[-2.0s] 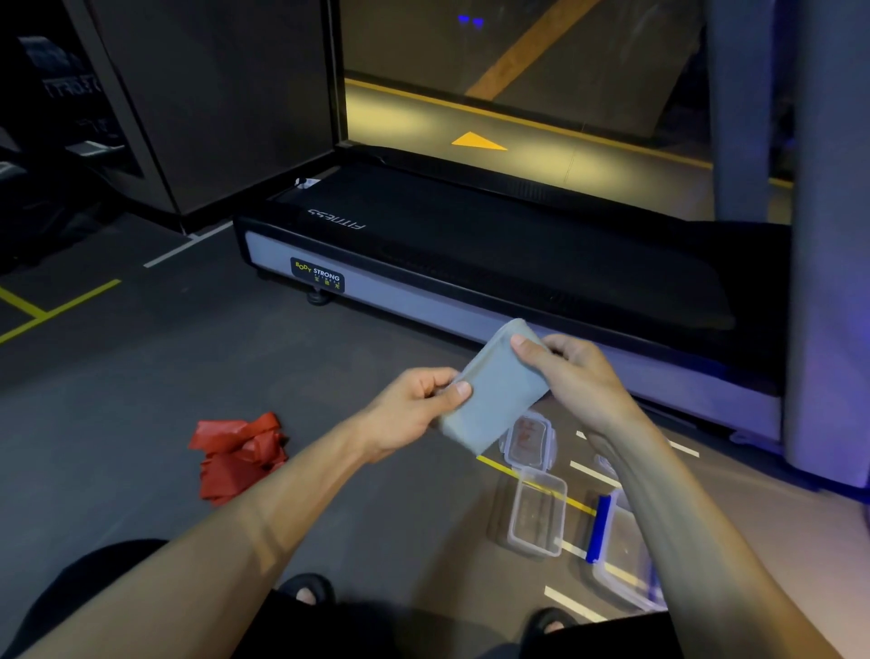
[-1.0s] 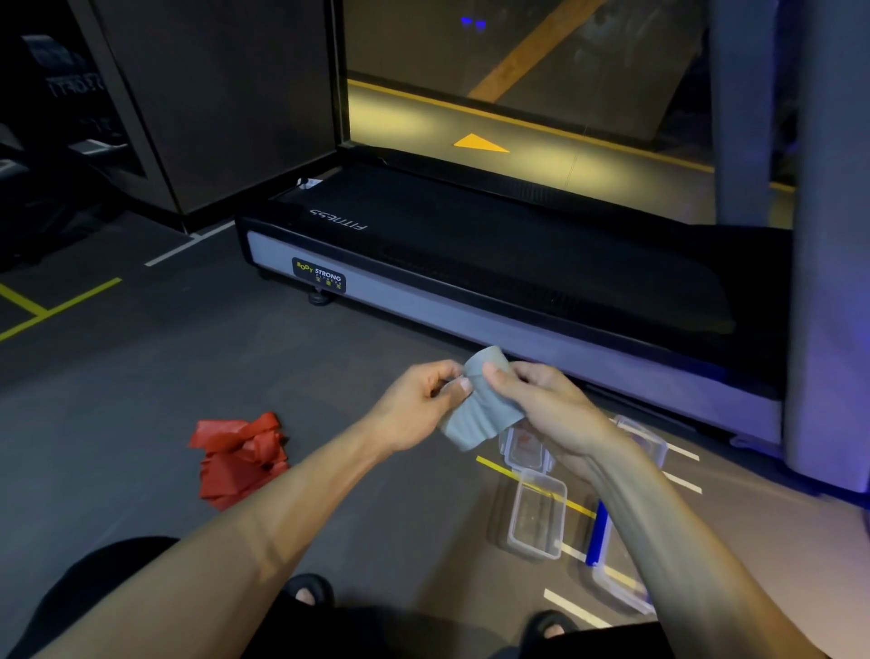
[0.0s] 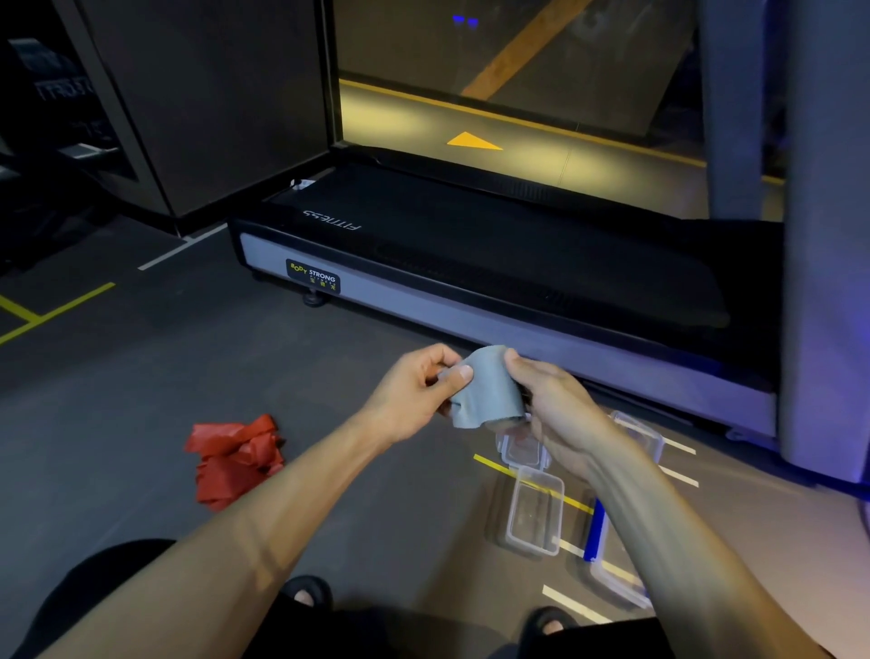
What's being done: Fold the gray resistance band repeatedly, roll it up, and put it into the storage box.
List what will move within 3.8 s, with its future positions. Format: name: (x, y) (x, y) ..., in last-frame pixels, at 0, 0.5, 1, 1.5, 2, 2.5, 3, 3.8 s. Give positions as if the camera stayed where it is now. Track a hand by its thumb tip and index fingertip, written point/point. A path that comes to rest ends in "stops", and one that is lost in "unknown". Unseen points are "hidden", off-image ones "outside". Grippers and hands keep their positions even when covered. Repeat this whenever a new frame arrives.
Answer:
gray resistance band: (487, 389) (518, 379) (600, 380) (737, 368) (730, 320) (630, 400) (636, 498) (621, 499)
left hand: (469, 370)/(466, 379) (490, 354)/(497, 370) (567, 338)/(554, 346) (700, 353)/(699, 344) (703, 319)/(709, 315) (621, 405)/(633, 404) (583, 477)/(591, 469) (613, 517)/(615, 498)
right hand: (502, 352)/(477, 372) (516, 342)/(505, 364) (606, 335)/(571, 351) (719, 330)/(685, 342) (724, 317)/(681, 320) (627, 411)/(609, 411) (632, 502)/(632, 507) (616, 504)/(616, 508)

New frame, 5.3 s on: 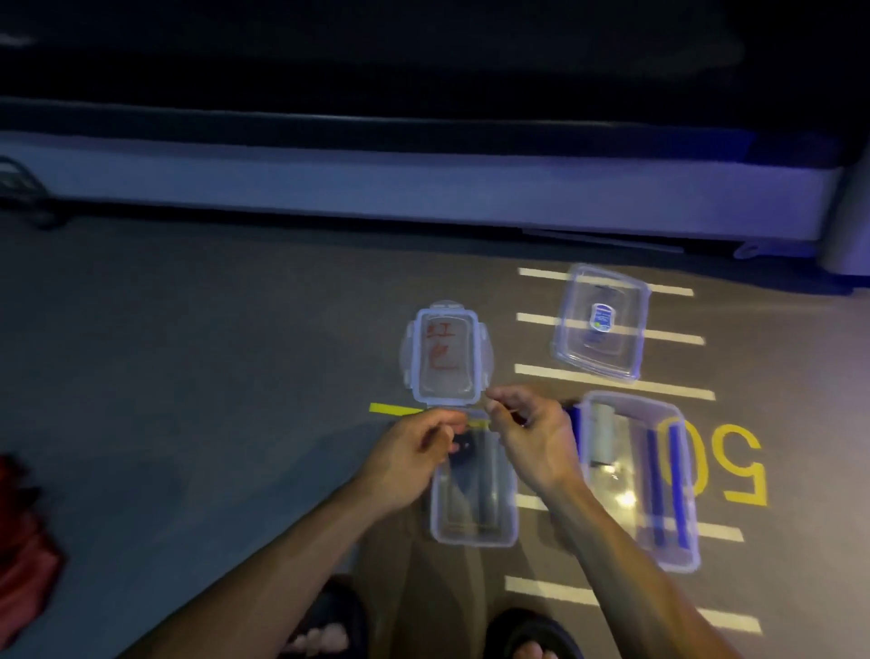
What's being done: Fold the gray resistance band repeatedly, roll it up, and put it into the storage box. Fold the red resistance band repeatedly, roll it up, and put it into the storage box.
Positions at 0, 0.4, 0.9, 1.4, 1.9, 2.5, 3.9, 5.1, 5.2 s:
red resistance band: (22, 557) (22, 557) outside (117, 529) outside outside hidden outside outside
left hand: (443, 428)/(465, 422) (251, 480)/(265, 465) (51, 602)/(37, 580) (76, 542)/(78, 516) unknown
right hand: (490, 406)/(485, 397) (277, 465)/(271, 460) (163, 520)/(157, 511) (240, 524)/(228, 516) outside unknown

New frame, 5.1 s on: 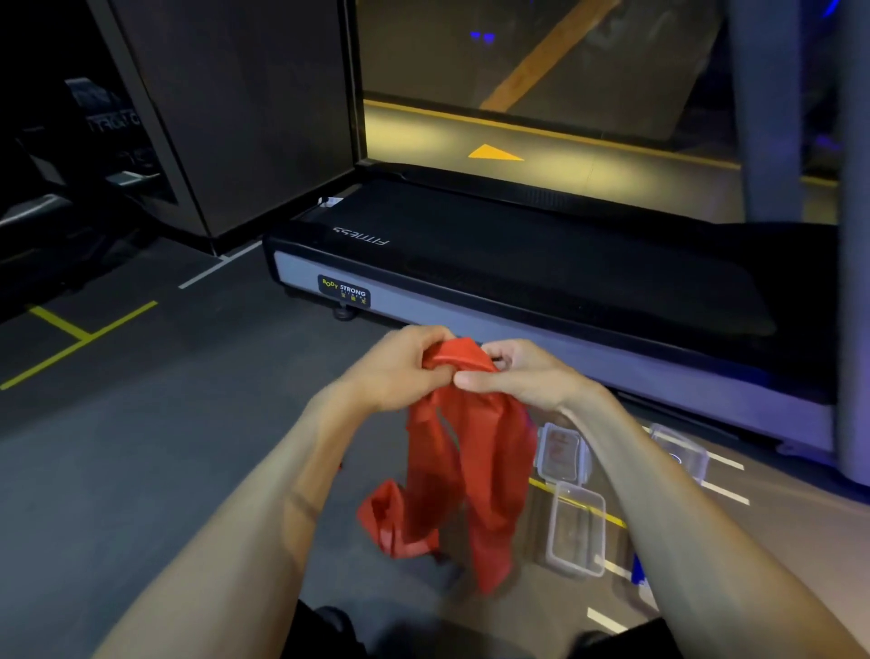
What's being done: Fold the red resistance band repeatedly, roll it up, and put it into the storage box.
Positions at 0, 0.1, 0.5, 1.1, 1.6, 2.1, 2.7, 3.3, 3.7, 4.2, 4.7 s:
red resistance band: (462, 435) (457, 438) (418, 391) (458, 438) (413, 398) (480, 477) (469, 448) (465, 456) (476, 454) (480, 454) (472, 461)
left hand: (453, 373)/(458, 362) (453, 335)/(463, 330) (419, 259)/(442, 254) (488, 387)/(488, 344) (405, 270)/(408, 285) (494, 413)/(502, 368) (482, 348)/(482, 335) (495, 340)/(480, 320) (488, 339)/(482, 331) (493, 334)/(484, 328) (495, 349)/(486, 338)
right hand: (455, 385)/(459, 376) (463, 415)/(466, 399) (470, 431)/(474, 434) (462, 373)/(460, 365) (504, 425)/(501, 421) (483, 377)/(501, 384) (518, 299)/(502, 326) (499, 328)/(505, 321) (504, 333)/(508, 328) (502, 329)/(501, 315) (498, 338)/(484, 328)

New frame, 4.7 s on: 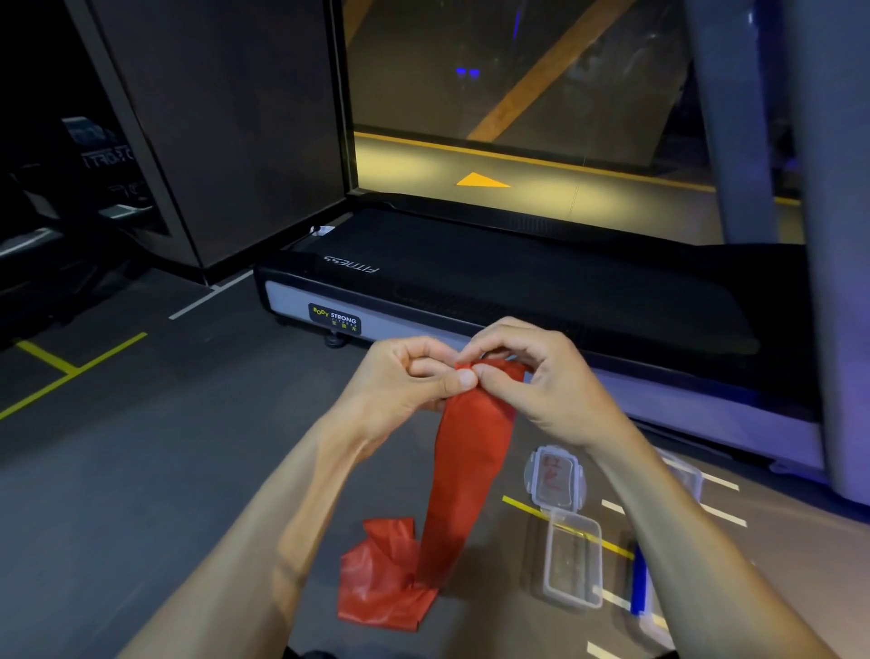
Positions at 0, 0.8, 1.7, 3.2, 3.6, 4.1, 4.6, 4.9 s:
red resistance band: (453, 496) (454, 485) (446, 482) (451, 474) (441, 472) (438, 492) (438, 492) (449, 491)
left hand: (473, 382)/(465, 371) (437, 346)/(444, 353) (453, 335)/(463, 336) (467, 335)/(475, 337) (465, 334)/(470, 335) (472, 363)/(493, 368) (475, 357)/(483, 373) (490, 389)/(493, 402)
right hand: (477, 370)/(462, 361) (493, 378)/(487, 382) (473, 345)/(475, 336) (480, 329)/(487, 307) (488, 325)/(476, 341) (479, 356)/(460, 347) (476, 343)/(477, 348) (508, 320)/(500, 320)

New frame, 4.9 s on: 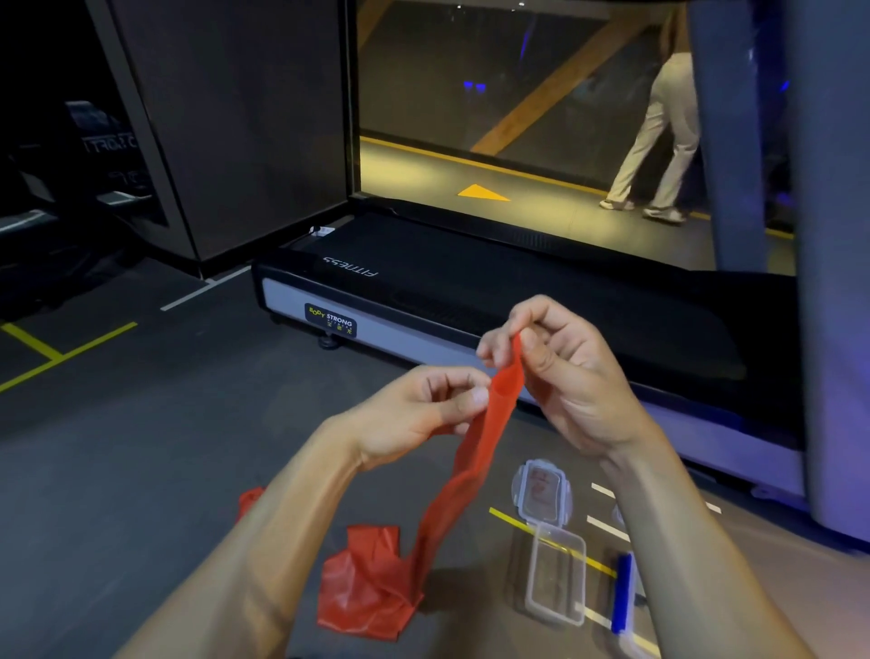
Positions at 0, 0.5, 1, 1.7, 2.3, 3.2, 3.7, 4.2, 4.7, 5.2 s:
red resistance band: (449, 500) (471, 516) (478, 526) (473, 498) (472, 497) (452, 460) (446, 449) (429, 459) (479, 469) (448, 493)
left hand: (494, 400)/(494, 413) (517, 407)/(521, 409) (524, 476)/(524, 481) (491, 458)/(470, 475) (493, 455)/(461, 476) (470, 431)/(455, 451) (461, 408)/(448, 429) (463, 424)/(430, 432) (492, 435)/(470, 458) (471, 458)/(446, 470)
right hand: (518, 334)/(509, 333) (510, 355)/(502, 362) (562, 347)/(551, 349) (580, 343)/(569, 345) (569, 328)/(567, 332) (601, 326)/(598, 331) (587, 349)/(580, 353) (544, 378)/(543, 380) (644, 314)/(643, 315) (525, 395)/(528, 400)

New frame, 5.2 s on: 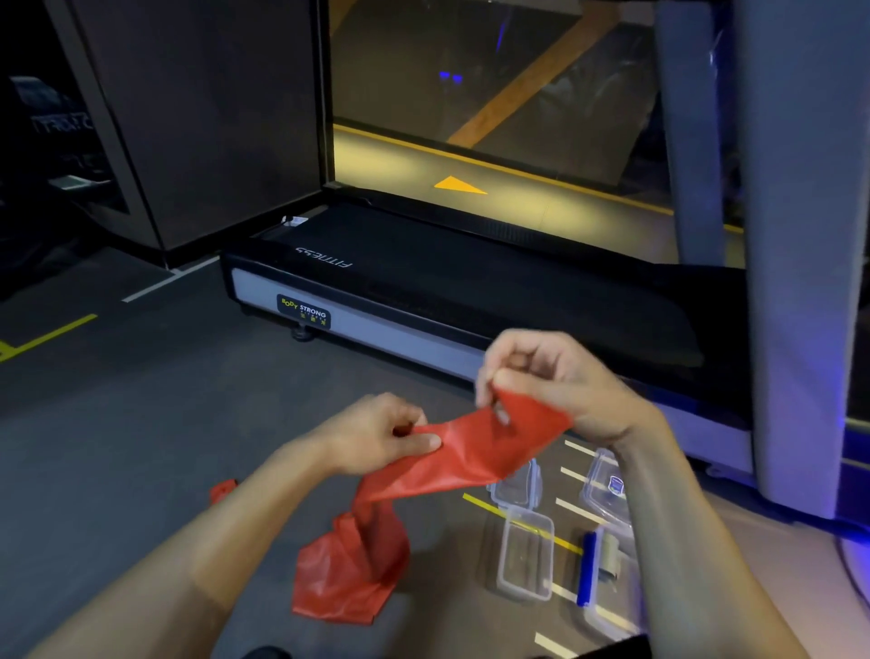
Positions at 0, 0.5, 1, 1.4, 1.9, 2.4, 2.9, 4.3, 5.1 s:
red resistance band: (415, 473) (371, 469) (373, 438) (366, 456) (371, 461) (388, 457) (395, 442) stops
left hand: (439, 441)/(414, 453) (422, 422)/(397, 434) (388, 403)/(364, 421) (409, 411)/(382, 425) (415, 413)/(384, 424) (402, 423)/(400, 424) (404, 416)/(400, 417) (401, 423)/(397, 417) (398, 400)/(397, 407)
right hand: (487, 377)/(490, 382) (430, 402)/(429, 404) (476, 381)/(476, 384) (429, 402)/(430, 405) (415, 400)/(416, 403) (464, 367)/(466, 369) (477, 381)/(477, 385) (458, 384)/(456, 389) (468, 386)/(466, 390)

